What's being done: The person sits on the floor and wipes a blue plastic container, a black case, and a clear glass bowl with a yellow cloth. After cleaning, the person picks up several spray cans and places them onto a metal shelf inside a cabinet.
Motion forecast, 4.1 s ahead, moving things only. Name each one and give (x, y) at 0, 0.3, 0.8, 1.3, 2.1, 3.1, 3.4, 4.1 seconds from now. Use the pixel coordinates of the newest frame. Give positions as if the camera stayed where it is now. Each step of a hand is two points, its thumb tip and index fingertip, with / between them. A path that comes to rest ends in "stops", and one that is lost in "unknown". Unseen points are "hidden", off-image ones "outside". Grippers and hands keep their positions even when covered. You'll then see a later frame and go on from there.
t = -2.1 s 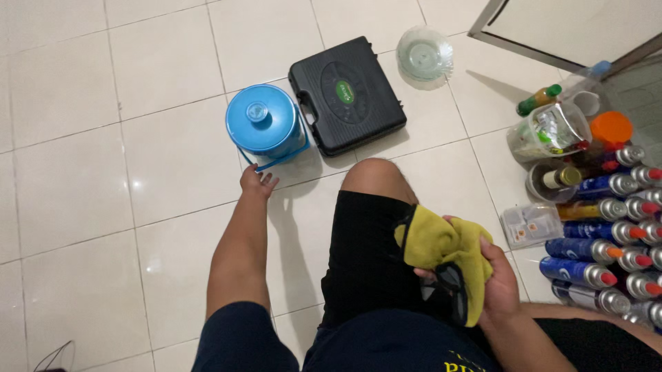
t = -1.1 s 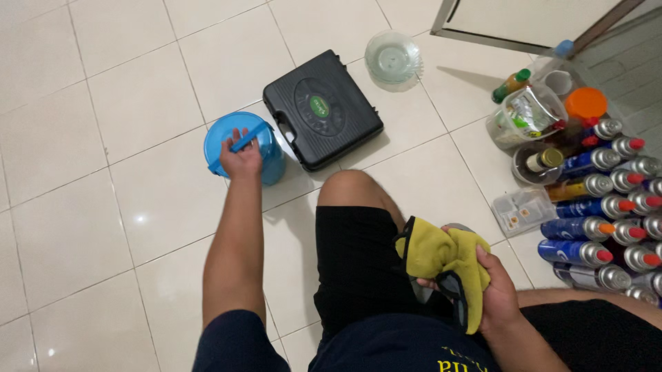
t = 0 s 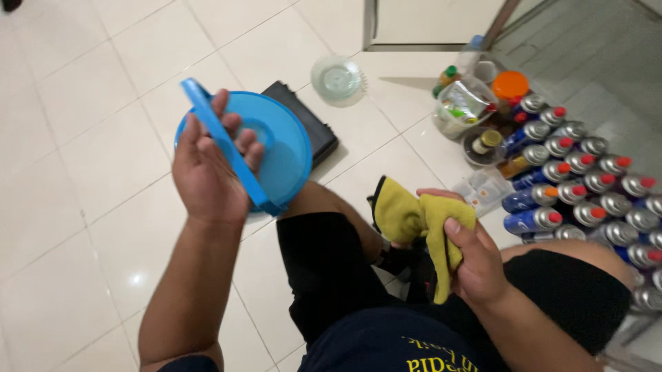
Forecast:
blue plastic container with handle: (253, 152) (332, 165) (491, 283) (483, 257) (458, 202) (472, 219) (471, 224) (465, 243)
yellow cloth: (424, 222) (479, 222) (507, 197) (518, 193) (491, 241) (464, 281) (474, 278) (496, 284)
left hand: (186, 118)/(222, 97) (255, 107)/(304, 87) (465, 172)/(522, 192) (482, 188)/(517, 225) (472, 192)/(496, 186) (446, 183)/(470, 183) (444, 178)/(480, 188) (451, 204)/(488, 227)
right hand: (450, 220)/(421, 195) (514, 239)/(489, 188) (487, 216)/(500, 177) (508, 170)/(493, 164) (459, 267)/(484, 245) (438, 294)/(470, 258) (460, 288)/(484, 260) (479, 297)/(494, 273)

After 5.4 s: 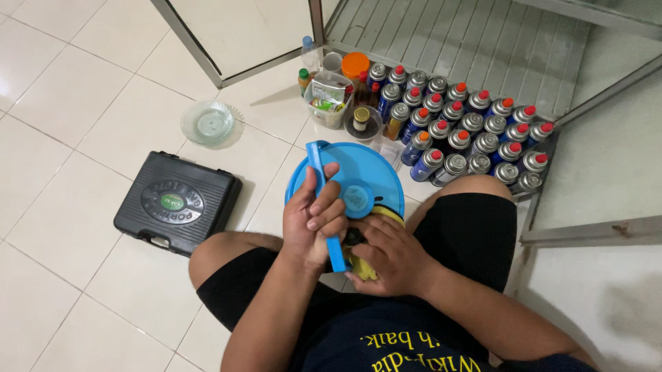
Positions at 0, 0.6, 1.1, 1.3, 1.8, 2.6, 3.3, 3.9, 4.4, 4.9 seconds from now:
blue plastic container with handle: (346, 191) (364, 212) (335, 199) (356, 210) (340, 211) (311, 138) (346, 120) (345, 150) (339, 151) (334, 160)
yellow cloth: (368, 246) (415, 172) (399, 201) (401, 154) (402, 178) (339, 213) (390, 200) (424, 160) (417, 185) (411, 208)
left hand: (306, 171)/(334, 167) (305, 177)/(330, 183) (248, 173)/(268, 175) (276, 176)/(298, 183) (262, 163)/(273, 165) (199, 100)/(223, 95) (234, 83)/(246, 86) (228, 93)/(253, 114) (225, 88)/(245, 110) (209, 107)/(217, 120)
right hand: (355, 277)/(356, 249) (406, 145)/(387, 135) (374, 194)/(401, 167) (378, 129)/(356, 132) (345, 148)/(332, 145) (325, 234)/(321, 228) (379, 203)/(386, 188) (360, 126)/(348, 110) (318, 161)/(305, 150) (368, 183)/(352, 173)

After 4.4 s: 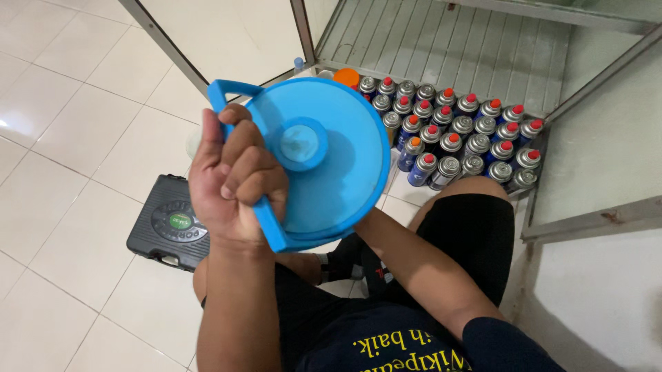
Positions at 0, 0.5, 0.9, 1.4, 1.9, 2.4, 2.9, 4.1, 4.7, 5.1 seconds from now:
blue plastic container with handle: (316, 158) (315, 168) (328, 191) (329, 205) (339, 216) (328, 211) (337, 209) (322, 210) (303, 261) (285, 243)
yellow cloth: (405, 187) (401, 210) (410, 148) (409, 187) (371, 177) (389, 205) (385, 161) (366, 169) (334, 186) (366, 276)
left hand: (206, 113)/(223, 130) (195, 132)/(202, 142) (226, 160)/(243, 182) (304, 184)/(325, 206) (312, 196)/(328, 219) (299, 191)/(318, 210) (293, 193)/(311, 211) (338, 218)/(343, 244) (335, 247)/(292, 233) (296, 244)/(250, 223)
right hand: (307, 175)/(294, 166) (357, 190)/(342, 183) (417, 141)/(410, 135) (351, 216)/(341, 188) (375, 166)/(366, 135) (383, 235)/(396, 201) (401, 159)/(385, 139) (359, 156)/(351, 148) (342, 180)/(329, 173) (360, 304)/(359, 259)

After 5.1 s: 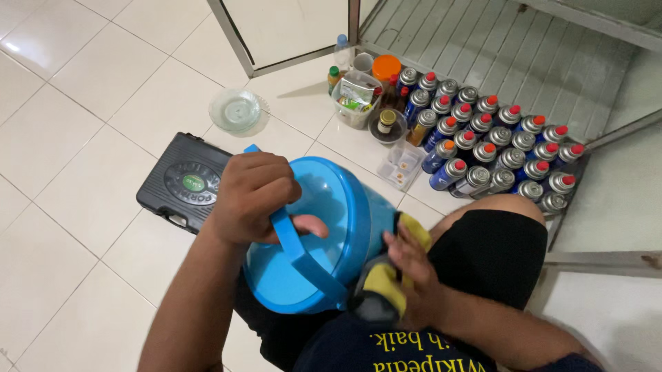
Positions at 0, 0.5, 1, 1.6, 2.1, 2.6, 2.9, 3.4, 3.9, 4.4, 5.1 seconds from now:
blue plastic container with handle: (323, 234) (342, 219) (345, 196) (318, 163) (301, 123) (294, 88) (290, 80) (275, 83) (283, 96) stops
yellow cloth: (388, 277) (401, 184) (399, 191) (360, 211) (369, 191) (380, 159) (381, 156) (368, 150) (319, 158) (287, 213) (225, 258)
left hand: (331, 235)/(286, 203) (313, 188)/(272, 184) (294, 151)/(279, 180) (303, 145)/(303, 153) (286, 97)/(285, 104) (279, 65)/(280, 62) (273, 51)/(270, 48) (259, 81)/(240, 61) (286, 114)/(288, 115) (258, 186)/(279, 184) (203, 247)/(211, 243)
right hand: (375, 302)/(385, 259) (366, 154)/(350, 158) (386, 217)/(405, 197) (365, 186)/(363, 183) (375, 176)/(368, 173) (384, 150)/(378, 148) (386, 148)/(379, 146) (371, 144)/(365, 141) (328, 140)/(318, 134) (293, 189)/(281, 180) (216, 241)/(210, 230)

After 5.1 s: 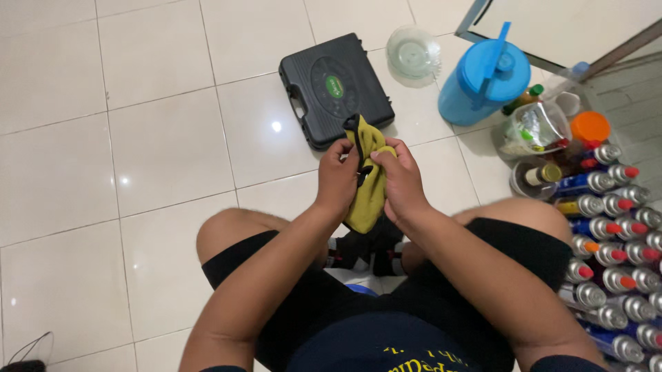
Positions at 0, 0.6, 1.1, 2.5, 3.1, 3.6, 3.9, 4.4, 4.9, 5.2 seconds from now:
yellow cloth: (365, 173) (367, 150) (362, 139) (315, 168) (364, 138) (345, 160) (368, 120) (292, 157) (298, 104) (267, 137)
black plastic case: (336, 90) (336, 90) (336, 85) (331, 129) (336, 137) (343, 149) (343, 152) stops
left hand: (357, 148)/(363, 151) (334, 145)/(341, 152) (329, 123)/(309, 145) (306, 179)/(306, 176) (312, 179)/(296, 170) (317, 188)/(299, 178) (316, 192)/(296, 180) (312, 196)/(290, 183) stops
right hand: (377, 155)/(375, 141) (373, 134)/(373, 128) (367, 128)/(366, 123) (334, 190)/(322, 173) (364, 145)/(364, 130) (350, 166)/(346, 161) (366, 122)/(369, 109) (305, 165)/(294, 160) (301, 119)/(303, 112) (278, 153)/(268, 150)

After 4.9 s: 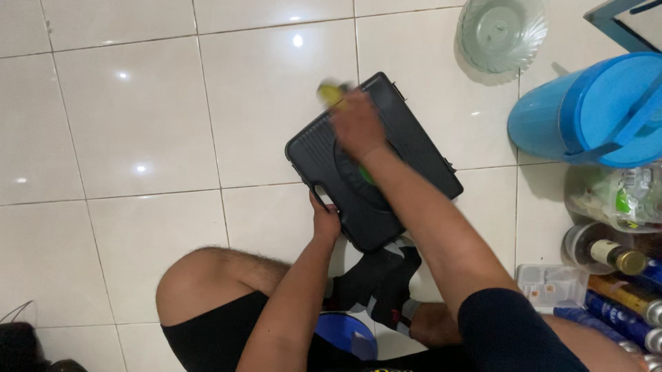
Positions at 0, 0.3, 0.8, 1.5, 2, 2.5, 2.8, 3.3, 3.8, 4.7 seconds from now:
yellow cloth: (334, 96) (285, 142) (314, 117) (341, 104) (437, 153) (467, 167) (520, 183) (557, 236) outside outside
black plastic case: (373, 162) (376, 161) (368, 165) (372, 163) (374, 178) (393, 185) (421, 197) (398, 289) (335, 365) outside
left hand: (330, 209)/(309, 186) (329, 208)/(311, 188) (324, 213)/(303, 189) (327, 209)/(308, 185) (320, 192)/(330, 200) (349, 196)/(345, 209) (353, 238)/(340, 238) (297, 290)/(271, 322) (289, 343)/outside outside
right hand: (335, 118)/(339, 108) (296, 166)/(285, 160) (305, 117)/(315, 106) (346, 127)/(342, 99) (440, 170)/(453, 169) (462, 180)/(461, 183) (520, 179)/(511, 168) (553, 241)/(566, 224) outside outside

